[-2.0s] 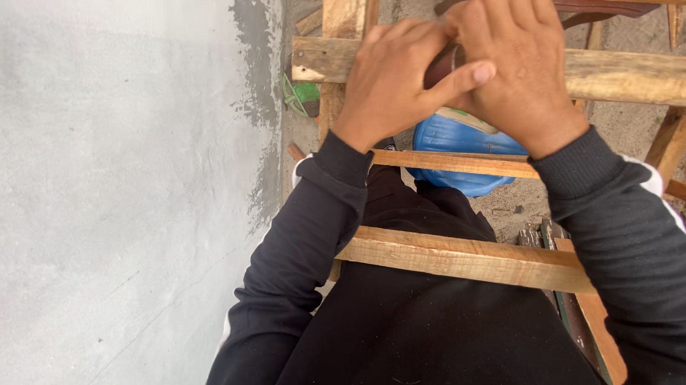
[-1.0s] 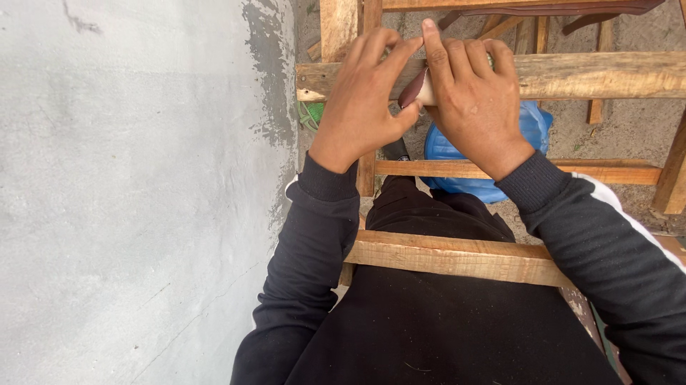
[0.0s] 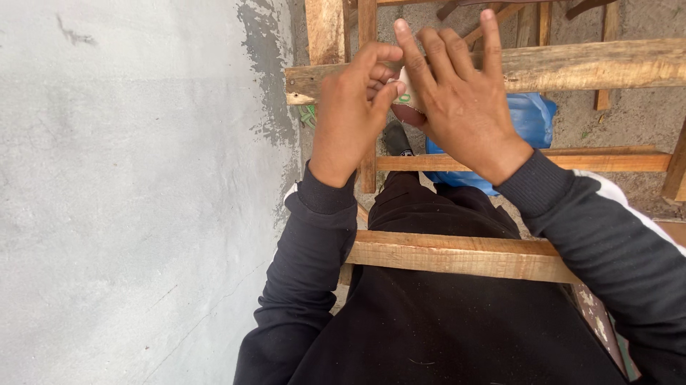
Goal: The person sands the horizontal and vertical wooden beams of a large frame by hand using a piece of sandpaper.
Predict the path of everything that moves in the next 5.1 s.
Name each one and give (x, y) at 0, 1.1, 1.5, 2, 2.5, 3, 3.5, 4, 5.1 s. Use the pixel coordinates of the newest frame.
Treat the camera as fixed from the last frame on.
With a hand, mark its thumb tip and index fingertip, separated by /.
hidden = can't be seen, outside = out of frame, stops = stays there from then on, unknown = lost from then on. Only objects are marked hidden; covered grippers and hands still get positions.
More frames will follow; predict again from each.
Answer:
sheet of brown sandpaper with cream backing: (429, 91) (451, 87) (446, 71) (439, 73) (444, 76) (519, 74) (531, 74) (592, 72) (530, 78)
left hand: (402, 85)/(401, 55) (420, 100)/(418, 73) (407, 102)/(410, 60) (395, 42)/(394, 39) (386, 34)/(385, 34) (384, 47)/(391, 37) (455, 43)/(447, 50) (456, 37)/(448, 43) (470, 44)/(467, 34)
right hand: (402, 109)/(413, 31) (430, 45)/(457, 31) (426, 105)/(425, 28) (421, 102)/(442, 41) (439, 105)/(454, 43) (503, 104)/(516, 35) (511, 108)/(519, 46) (574, 114)/(602, 42) (518, 102)/(521, 44)

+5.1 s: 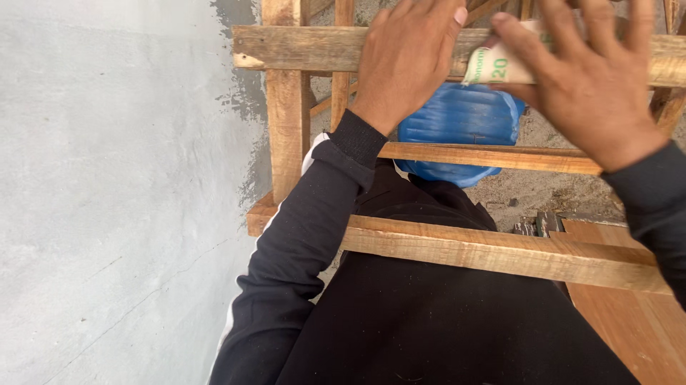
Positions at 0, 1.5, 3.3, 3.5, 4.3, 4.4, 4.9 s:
sheet of brown sandpaper with cream backing: (520, 58) hidden (429, 36) (452, 25) (449, 4) (430, 3) (394, 1)
left hand: (461, 10)/(459, 0) outside/(377, 8) outside/(335, 8) outside/(335, 6) outside/(345, 2) outside/(346, 4) outside/(350, 11)
right hand: (505, 85)/(514, 18) (359, 47)/(385, 15) outside (377, 17)/(408, 13) (405, 1)/(411, 12) (403, 5)/(413, 16) (377, 18)/(391, 24)

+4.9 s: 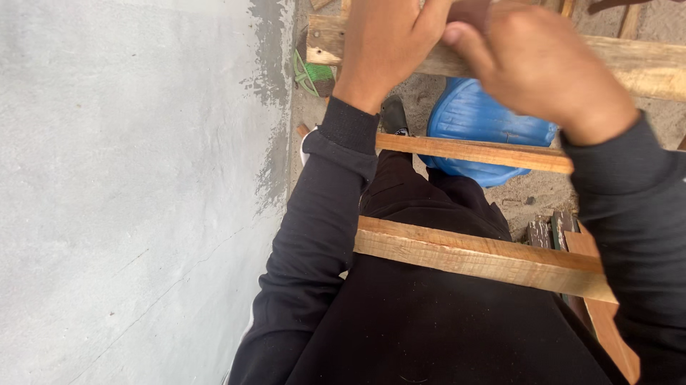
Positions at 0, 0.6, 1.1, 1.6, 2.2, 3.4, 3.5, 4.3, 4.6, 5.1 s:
sheet of brown sandpaper with cream backing: (477, 16) (515, 15) (563, 25) (535, 36) (486, 34) (601, 24) (576, 27) outside outside outside
left hand: outside/(420, 21) outside/(426, 16) outside/(437, 10) outside outside (501, 49)/(503, 17) (527, 19)/(518, 1) (532, 11)/(489, 49) (538, 24)/(520, 4) outside
right hand: (458, 34)/(466, 39) (491, 33)/(517, 51) (521, 26)/(523, 40) (465, 37)/(484, 61) (442, 48)/(456, 43) (550, 33)/(548, 40) (537, 36)/(549, 56) (658, 56)/(659, 81) (671, 93)/outside outside

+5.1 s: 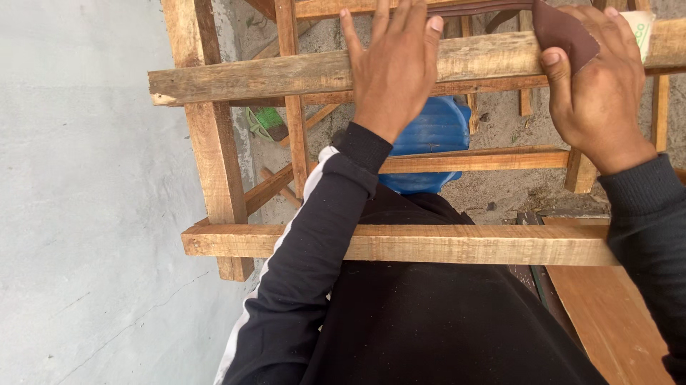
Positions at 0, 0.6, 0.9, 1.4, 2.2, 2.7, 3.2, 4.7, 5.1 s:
sheet of brown sandpaper with cream backing: (590, 37) (591, 27) (591, 29) (547, 35) (564, 29) (571, 29) (671, 36) outside outside
left hand: (437, 21)/outside (454, 23)/(436, 45) (457, 24)/(438, 48) (453, 25)/(437, 40) (457, 18)/(436, 52) (476, 23)/outside (554, 33)/(534, 8) (647, 38)/outside (636, 36)/outside
right hand: (546, 52)/(543, 35) (555, 36)/(556, 39) (547, 42)/(553, 46) (520, 51)/(525, 47) (530, 33)/(532, 49) (541, 45)/(547, 30) (607, 57)/(605, 41) outside outside

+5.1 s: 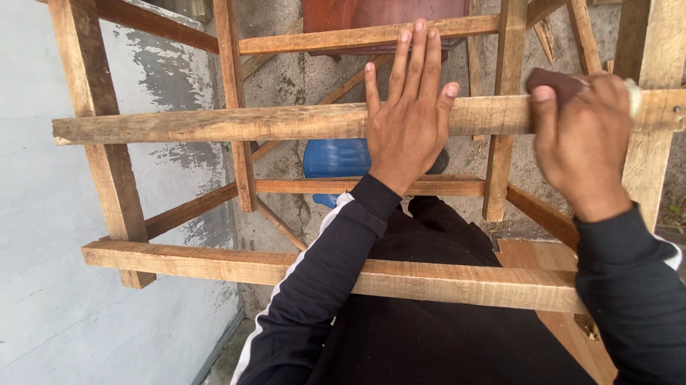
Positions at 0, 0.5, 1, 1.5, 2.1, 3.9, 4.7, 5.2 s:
sheet of brown sandpaper with cream backing: (581, 94) (532, 88) (576, 86) (644, 80) (572, 88) hidden (497, 91) (509, 92)
left hand: (450, 87)/(436, 38) (449, 85)/(434, 37) (451, 83)/(442, 34) (452, 86)/(443, 39) (463, 90)/(456, 60) (451, 108)/(444, 105) (430, 74)/(426, 70) (441, 75)/(431, 45)
right hand: (525, 96)/(531, 100) (502, 103)/(502, 101) (528, 97)/(535, 99) (591, 90)/(595, 70) (531, 112)/(537, 94) (545, 118)/(553, 130) (479, 102)/(484, 97) (480, 110)/(495, 100)

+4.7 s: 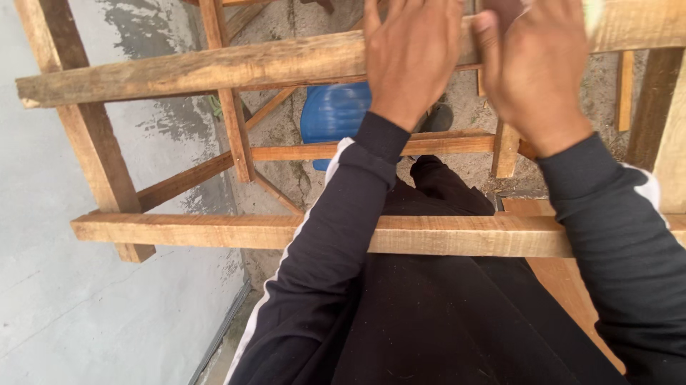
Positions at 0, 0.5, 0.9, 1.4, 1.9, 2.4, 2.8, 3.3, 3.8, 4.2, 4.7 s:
sheet of brown sandpaper with cream backing: (536, 16) (550, 15) (608, 10) (639, 9) (641, 8) (679, 1) (628, 7) (594, 1) (594, 8) (568, 0) (642, 13)
left hand: outside outside outside outside (556, 5)/outside (553, 26)/outside (517, 19)/outside (510, 16)/outside (457, 12)/outside outside (455, 20)/outside
right hand: (515, 32)/(517, 27) (515, 41)/(531, 30) (584, 33)/(589, 30) (618, 45)/(622, 39) (614, 41)/(613, 17) (624, 60)/(614, 5) (564, 57)/outside (545, 44)/(539, 5) (536, 59)/(519, 14) (508, 34)/outside (575, 48)/outside

